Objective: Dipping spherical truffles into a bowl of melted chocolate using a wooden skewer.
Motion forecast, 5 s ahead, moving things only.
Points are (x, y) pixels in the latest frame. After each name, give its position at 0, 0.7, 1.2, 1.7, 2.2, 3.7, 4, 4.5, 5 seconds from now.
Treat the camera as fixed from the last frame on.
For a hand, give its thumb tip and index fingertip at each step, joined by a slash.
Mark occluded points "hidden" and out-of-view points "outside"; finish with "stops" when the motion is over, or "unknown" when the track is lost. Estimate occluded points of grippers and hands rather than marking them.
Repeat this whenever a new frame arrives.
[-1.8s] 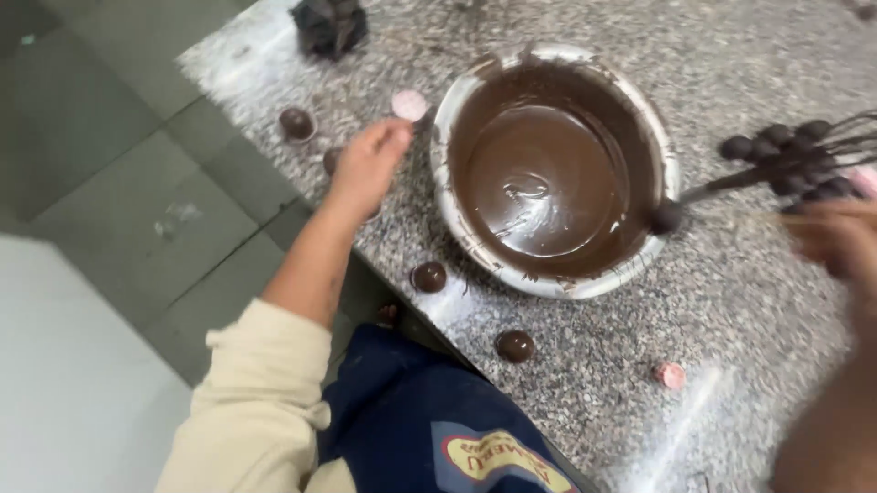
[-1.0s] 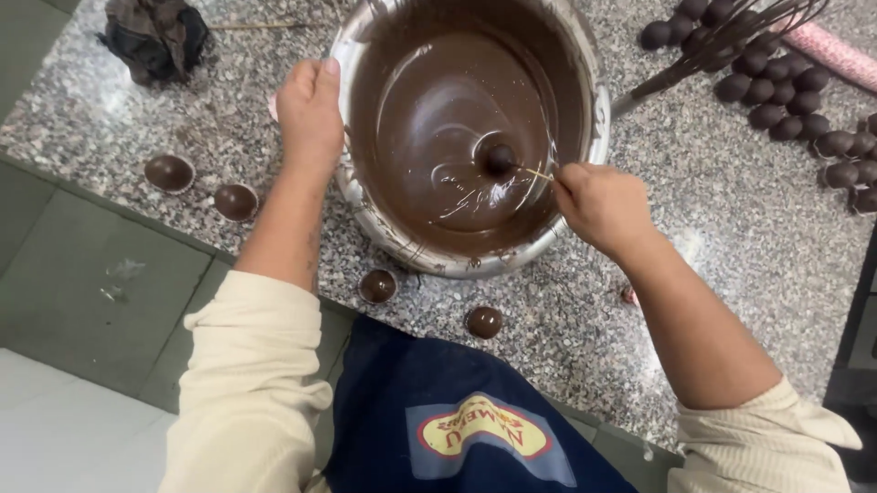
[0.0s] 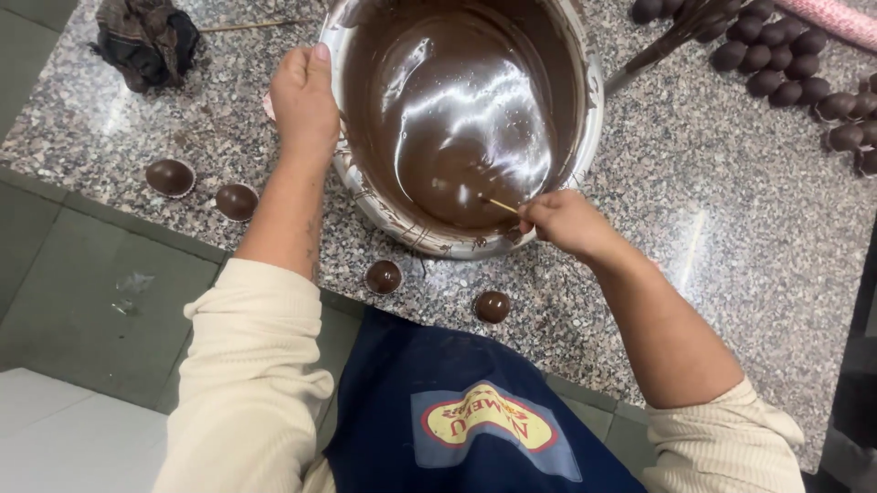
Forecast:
wooden skewer: (503, 207) (569, 133) (579, 142) (586, 150) (584, 146) (595, 151) (586, 159) (582, 154) (588, 149)
round chocolate truffle: (459, 189) (532, 75) (546, 85) (552, 98) (545, 102) (561, 100) (554, 109) (545, 101) (556, 91)
left hand: (319, 47)/(330, 67) (291, 71)/(278, 64) (337, 324)/(361, 312) (391, 366)/(393, 354) (330, 271)/(283, 260) (341, 270)/(294, 248) (335, 270)/(290, 244) stops
right hand: (528, 211)/(528, 228) (586, 168)/(583, 165) (595, 172)/(594, 171) (599, 177)/(600, 185) (606, 176)/(602, 184) (612, 185)/(611, 193) (602, 186)/(602, 188) (599, 187)/(599, 185) (604, 187)/(609, 184)

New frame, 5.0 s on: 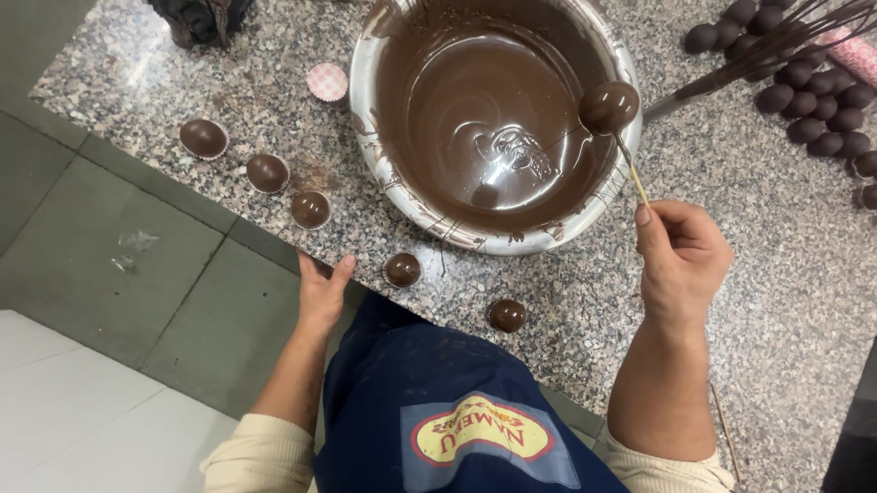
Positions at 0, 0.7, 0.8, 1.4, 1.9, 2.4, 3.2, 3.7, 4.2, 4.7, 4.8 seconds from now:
wooden skewer: (632, 171) (634, 171) (636, 170) (634, 175) (626, 178) (632, 174) (628, 174) (626, 171) (619, 172) (614, 171) (611, 180)
round chocolate truffle: (608, 107) (605, 109) (604, 110) (602, 114) (591, 121) (602, 113) (597, 115) (595, 113) (585, 118) (581, 118) (580, 130)

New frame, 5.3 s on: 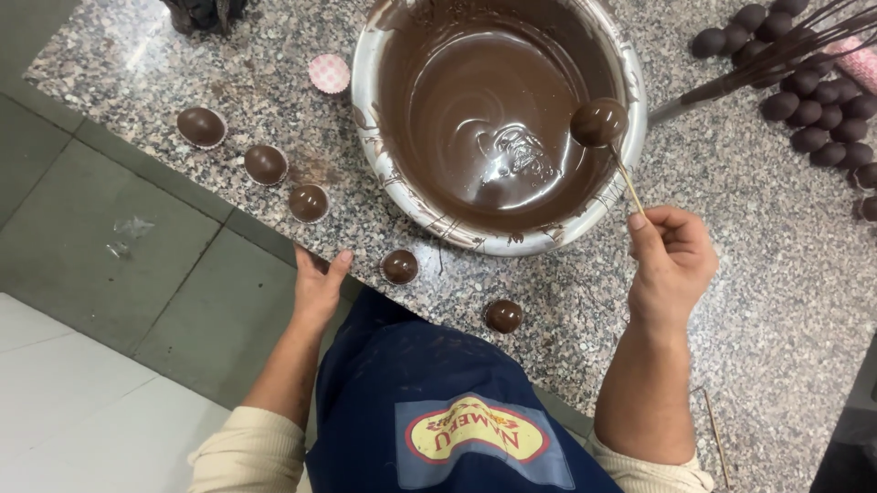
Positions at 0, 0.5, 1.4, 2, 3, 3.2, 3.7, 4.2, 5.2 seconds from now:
wooden skewer: (626, 179) (623, 180) (625, 178) (632, 180) (628, 185) (625, 185) hidden hidden (560, 187)
left hand: (348, 254)/(308, 219) (349, 252)/(308, 217) (350, 253)/(307, 218) (350, 253)/(309, 218) (350, 254)/(309, 219) (351, 253)/(309, 218) (376, 259)/(333, 236) (380, 255)/(335, 224) unknown
right hand: (637, 220)/(648, 216) (634, 219)/(645, 215) (638, 217)/(649, 214) (645, 217)/(656, 218) (637, 223)/(647, 221) (635, 224)/(646, 222) (628, 237)/(634, 235) unknown

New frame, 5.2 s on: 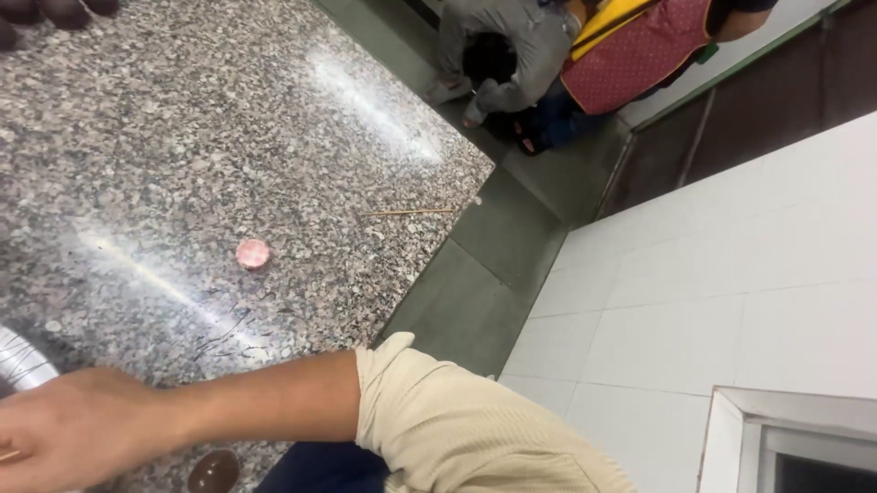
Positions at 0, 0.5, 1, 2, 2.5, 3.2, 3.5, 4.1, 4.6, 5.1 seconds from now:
wooden skewer: (8, 455) outside outside outside outside outside outside outside outside outside
right hand: outside outside outside outside outside outside (15, 442)/(4, 431) (2, 436)/(5, 423) outside outside

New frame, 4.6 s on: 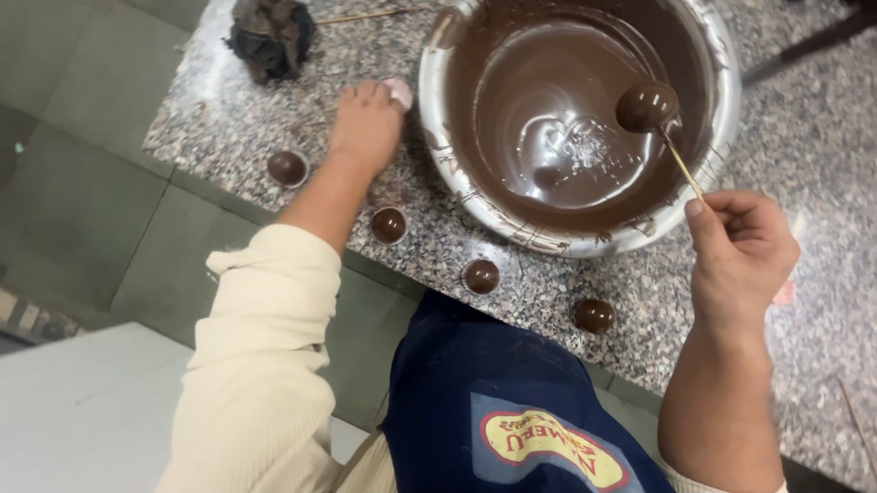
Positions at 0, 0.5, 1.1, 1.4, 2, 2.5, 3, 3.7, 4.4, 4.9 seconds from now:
wooden skewer: (682, 167) (705, 170) (684, 184) (647, 193) (673, 186) (697, 206) (707, 216) (694, 233) (609, 367) (597, 362)
round chocolate truffle: (647, 107) hidden hidden hidden (630, 135) (669, 149) (681, 157) (666, 177) (582, 322) (572, 320)
pink checked paper cup: (397, 93) (396, 80) (534, 311) (534, 308) (570, 328) stops
left hand: (399, 125)/(394, 107) (367, 106)/(368, 102) (506, 328)/(518, 318) (515, 328)/(523, 309) (471, 383)/(457, 385) (408, 354)/(406, 362) (417, 326)/(414, 319) (421, 355)/(413, 359) (411, 355)/(401, 357) (414, 354)/(404, 356)
right hand: (696, 204)/(709, 206) (711, 194)/(724, 198) (699, 214)/(713, 212) (668, 221)/(678, 224) (693, 216)/(704, 218) (708, 241)/(719, 241) (715, 253)/(727, 255) (704, 274)/(716, 273) (629, 400)/(637, 397) (610, 392)/(616, 391)

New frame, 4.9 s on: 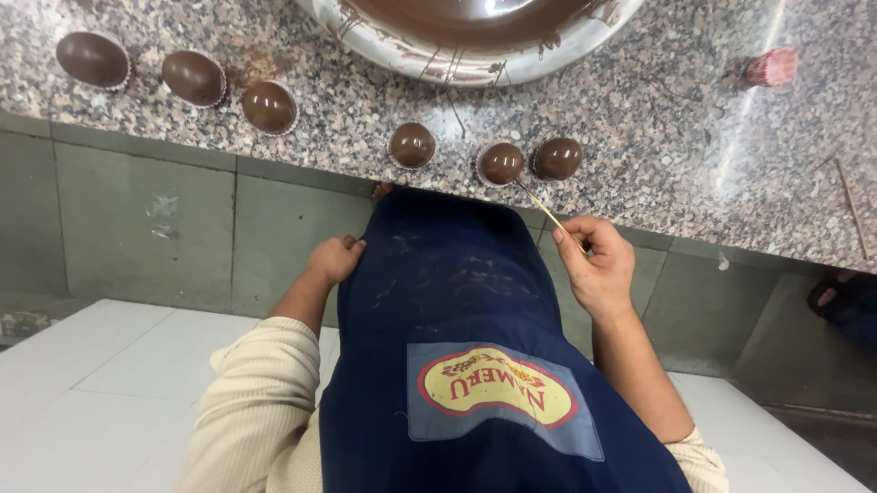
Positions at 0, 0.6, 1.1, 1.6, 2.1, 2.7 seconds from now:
wooden skewer: (541, 205) (534, 204) (535, 207) (537, 216) (536, 222) (538, 225)
left hand: (363, 244)/(356, 247) (366, 244)/(359, 248) (421, 233)/(417, 231) (472, 221)/(489, 205) (475, 216)/(495, 195) (476, 219)/(494, 196)
right hand: (558, 234)/(565, 232) (551, 231)/(559, 231) (552, 233)/(560, 233) (562, 251)/(557, 252) (561, 259)/(566, 263) (566, 261)/(569, 264)

